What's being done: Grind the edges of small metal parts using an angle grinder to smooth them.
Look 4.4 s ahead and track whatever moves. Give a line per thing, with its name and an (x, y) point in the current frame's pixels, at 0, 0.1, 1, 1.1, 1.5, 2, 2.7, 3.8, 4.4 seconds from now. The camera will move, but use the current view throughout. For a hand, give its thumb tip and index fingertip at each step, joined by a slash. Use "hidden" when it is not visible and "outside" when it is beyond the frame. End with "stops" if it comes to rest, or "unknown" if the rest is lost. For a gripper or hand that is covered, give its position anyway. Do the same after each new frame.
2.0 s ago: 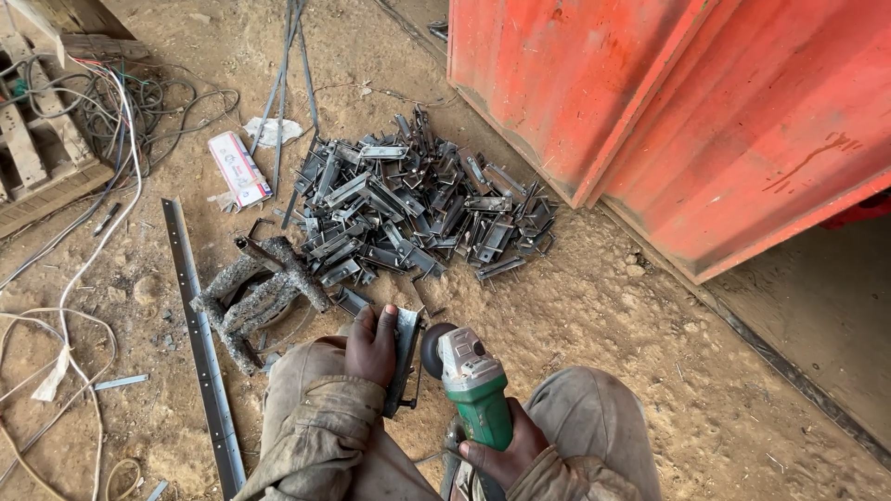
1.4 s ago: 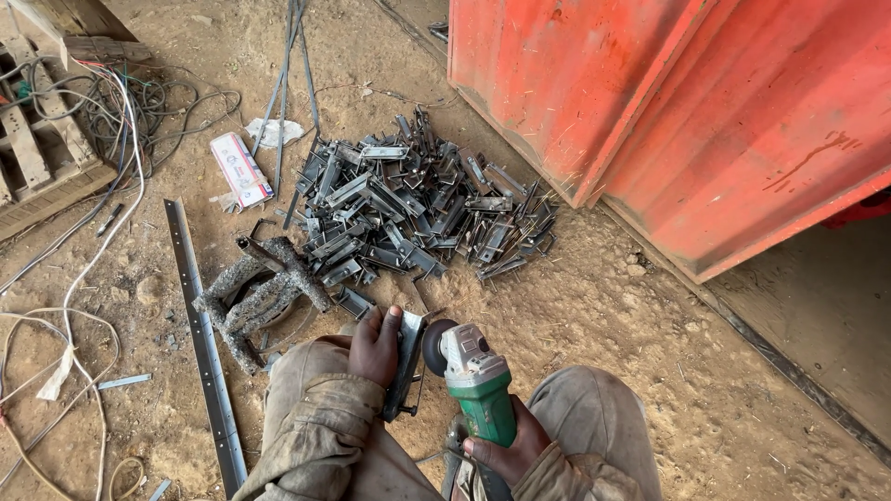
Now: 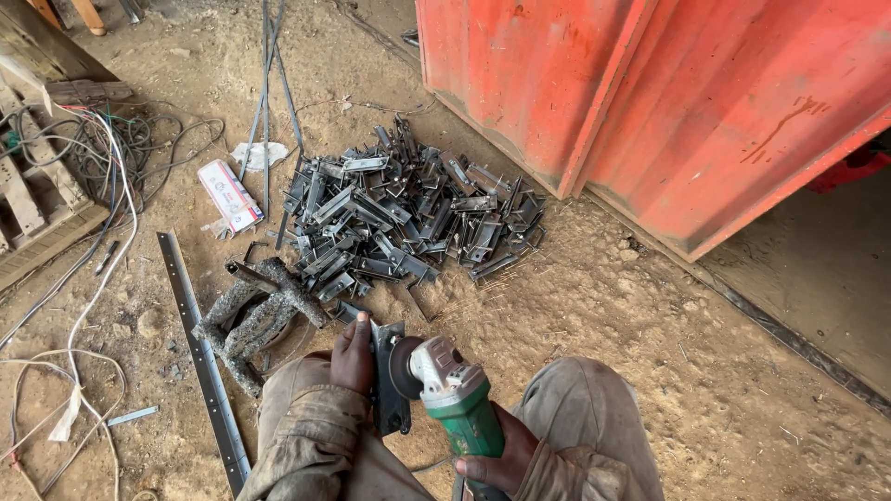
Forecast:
green angle grinder: (461, 406) (459, 408) (452, 419) (449, 422) (459, 411) (486, 387) (461, 394) stops
metal angle bracket with pins: (388, 379) (386, 377) (381, 359) (380, 359) (385, 370) (385, 354) (390, 334) stops
left hand: (362, 314)/(376, 342) (359, 313)/(370, 344) (346, 313)/(373, 326) (350, 313)/(375, 328) (353, 314)/(380, 331) (351, 311)/(370, 312) (378, 317)/(378, 326) stops
right hand: (457, 459)/(457, 418) (457, 464)/(453, 417) (456, 474)/(443, 415) (454, 481)/(441, 419) (458, 466)/(453, 419) (477, 433)/(484, 409) (449, 442)/(470, 419) stops

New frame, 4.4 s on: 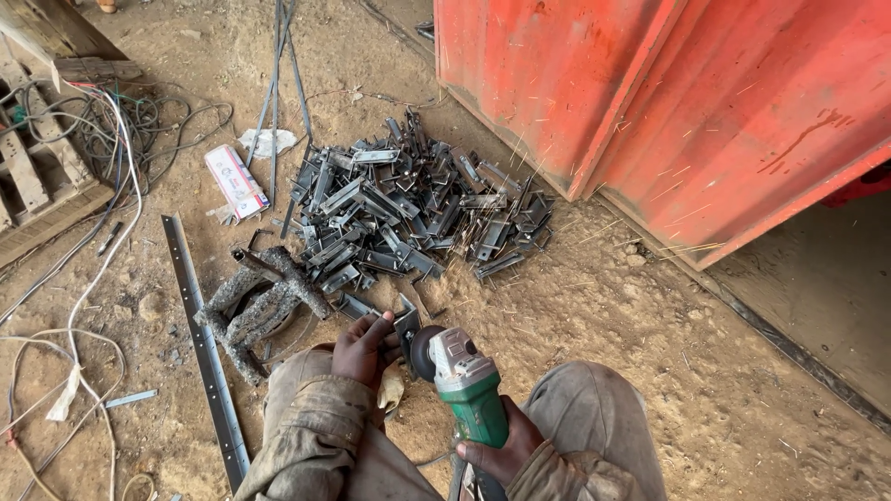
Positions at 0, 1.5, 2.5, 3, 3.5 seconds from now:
green angle grinder: (472, 395) (473, 394) (487, 387) (513, 370) (510, 365)
metal angle bracket with pins: (404, 334) (404, 338) (393, 334) (374, 361) (288, 478)
left hand: (390, 314)/(384, 326) (386, 315)/(385, 314) (360, 312)/(368, 310) (363, 330)/(366, 326) (237, 473)/(246, 443)
right hand: (460, 445)/(476, 419) (461, 442)/(476, 414) (473, 434)/(484, 405) (494, 407)/(502, 397) (494, 407)/(502, 394)

